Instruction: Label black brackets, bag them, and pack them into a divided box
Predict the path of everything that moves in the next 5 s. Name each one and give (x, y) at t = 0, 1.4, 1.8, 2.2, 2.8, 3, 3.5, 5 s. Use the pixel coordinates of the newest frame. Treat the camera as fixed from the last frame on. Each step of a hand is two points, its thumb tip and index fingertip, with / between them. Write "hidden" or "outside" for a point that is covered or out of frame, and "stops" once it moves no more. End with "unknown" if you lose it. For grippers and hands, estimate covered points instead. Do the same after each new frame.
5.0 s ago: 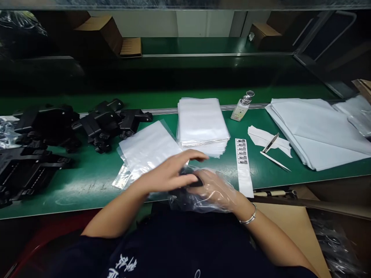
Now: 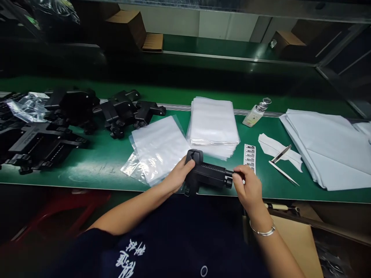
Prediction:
black bracket with knobs: (206, 175) (197, 172) (195, 170) (192, 167) (188, 173) (180, 169) (191, 169) (190, 158)
left hand: (195, 162)/(199, 158) (183, 179)/(192, 174) (181, 177)/(188, 179) (183, 181)/(189, 182) (183, 192)/(189, 187) (174, 166)/(178, 151) (182, 176)/(181, 155) (178, 148)/(185, 144)
right hand: (233, 173)/(230, 171) (228, 177)/(224, 173) (226, 176)/(222, 171) (218, 172)/(212, 166) (211, 170)/(204, 161) (214, 180)/(207, 170) (222, 163)/(213, 167) (222, 159)/(219, 168)

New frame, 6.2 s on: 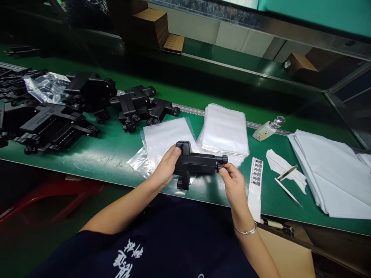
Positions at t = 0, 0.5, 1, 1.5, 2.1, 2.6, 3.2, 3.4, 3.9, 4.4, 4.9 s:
black bracket with knobs: (195, 164) (180, 160) (149, 149) (120, 142) (117, 143) (115, 143) (135, 145) (138, 146) (135, 143) (120, 143) (99, 147)
left hand: (179, 146)/(187, 149) (160, 144)/(170, 146) (117, 140)/(135, 138) (84, 136)/(110, 139) (81, 137)/(106, 140) (77, 138)/(102, 138) (93, 137)/(112, 133) (99, 136)/(114, 133) (98, 133)/(118, 133) (92, 140)/(109, 137) (67, 146)/(91, 139)
right hand: (220, 168)/(217, 165) (206, 160)/(204, 157) (173, 141)/(176, 145) (141, 130)/(147, 128) (139, 130)/(143, 132) (137, 129)/(142, 132) (154, 129)/(156, 134) (156, 130)/(157, 135) (156, 130)/(159, 134) (144, 131)/(149, 135) (122, 131)/(130, 135)

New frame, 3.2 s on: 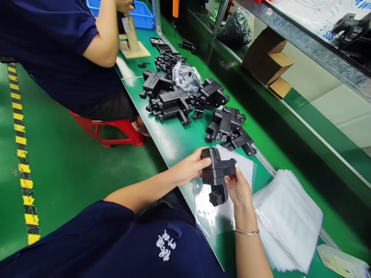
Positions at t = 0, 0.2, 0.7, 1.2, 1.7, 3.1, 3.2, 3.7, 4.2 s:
black bracket with knobs: (217, 171) (218, 173) (219, 170) (209, 161) (197, 154) (207, 148) (207, 148) (204, 139) (198, 140)
left hand: (214, 158)/(214, 152) (217, 160)/(216, 154) (214, 153)/(215, 153) (203, 151)/(205, 148) (187, 144)/(193, 140) (206, 160)/(203, 126) (205, 161)/(202, 126) (199, 153)/(195, 124) (187, 138)/(191, 134)
right hand: (236, 166)/(230, 168) (236, 168)/(230, 168) (241, 172)/(236, 173) (236, 168)/(230, 169) (224, 158)/(220, 160) (209, 152)/(205, 154) (208, 152)/(204, 154) (216, 150)/(214, 150) (229, 145)/(229, 143)

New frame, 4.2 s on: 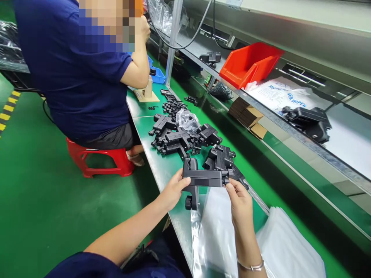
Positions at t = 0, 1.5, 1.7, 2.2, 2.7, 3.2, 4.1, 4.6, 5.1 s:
black bracket with knobs: (201, 178) (201, 180) (202, 182) (195, 182) (194, 184) (196, 183) hidden hidden hidden
thin pile of clear plastic bags: (219, 228) (219, 228) (219, 228) (219, 228) (219, 228) (219, 228) (219, 228) (231, 230) (230, 227)
left hand: (193, 178)/(194, 173) (192, 182)/(193, 172) (193, 182)/(193, 172) (186, 185)/(185, 175) (187, 184)/(185, 176) (189, 185)/(187, 174) (195, 176)/(197, 175) (208, 238)/(219, 222) (210, 223)/(218, 218)
right hand: (227, 185)/(226, 181) (226, 184)/(224, 183) (227, 184)/(224, 183) (219, 190)/(218, 188) (216, 190)/(215, 192) (219, 187)/(215, 190) (236, 228)/(229, 221) unknown

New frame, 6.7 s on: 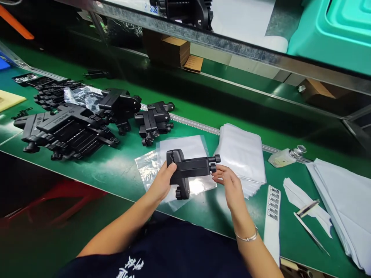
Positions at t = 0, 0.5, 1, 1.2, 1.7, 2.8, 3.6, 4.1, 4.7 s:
black bracket with knobs: (190, 169) (196, 175) (200, 175) (197, 176) (222, 178) (226, 200) (228, 203) (228, 203) (230, 201)
thin pile of clear plastic bags: (180, 162) (180, 162) (180, 162) (180, 162) (184, 171) (186, 163) stops
left hand: (176, 162)/(181, 158) (183, 168)/(185, 160) (179, 164)/(189, 163) (178, 164)/(189, 166) (188, 185)/(190, 168) (217, 187)/(211, 178) (217, 189)/(212, 178) (219, 200)/(211, 178) (212, 210)/(214, 176)
right hand: (219, 170)/(213, 169) (220, 174)/(218, 177) (222, 172)/(220, 176) (221, 172)/(218, 171) (236, 175)/(234, 175) (254, 200)/(239, 197) (254, 203)/(248, 200) (253, 199)/(244, 203) (239, 213)/(242, 191)

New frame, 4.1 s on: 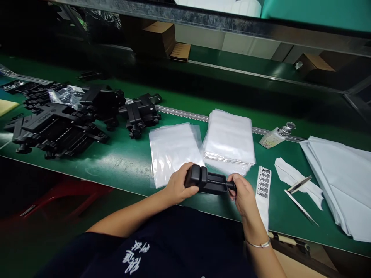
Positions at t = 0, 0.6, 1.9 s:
left hand: (199, 178)/(196, 162) (192, 188)/(194, 158) (196, 191)/(196, 167)
right hand: (236, 177)/(229, 182) (219, 189)/(225, 170) (223, 188)/(219, 172)

